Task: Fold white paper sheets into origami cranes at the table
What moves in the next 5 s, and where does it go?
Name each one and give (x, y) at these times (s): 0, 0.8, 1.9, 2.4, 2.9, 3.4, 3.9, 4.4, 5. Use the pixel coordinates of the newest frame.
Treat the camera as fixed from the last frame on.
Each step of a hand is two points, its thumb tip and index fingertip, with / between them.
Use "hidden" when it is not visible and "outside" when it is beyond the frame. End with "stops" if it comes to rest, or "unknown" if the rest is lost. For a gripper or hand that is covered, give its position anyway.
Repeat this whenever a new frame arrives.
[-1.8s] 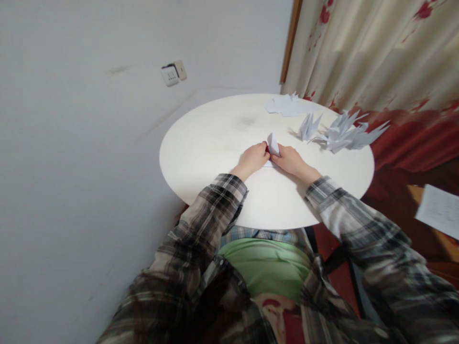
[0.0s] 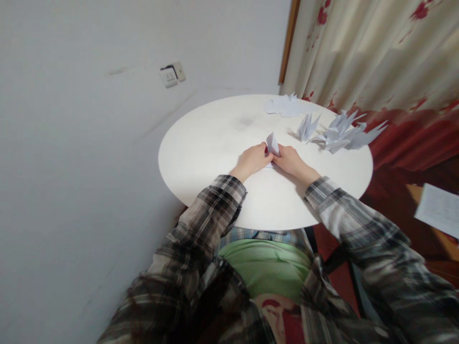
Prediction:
left hand: (270, 154)/(265, 152) (268, 152)/(266, 150) (262, 150)/(262, 147) stops

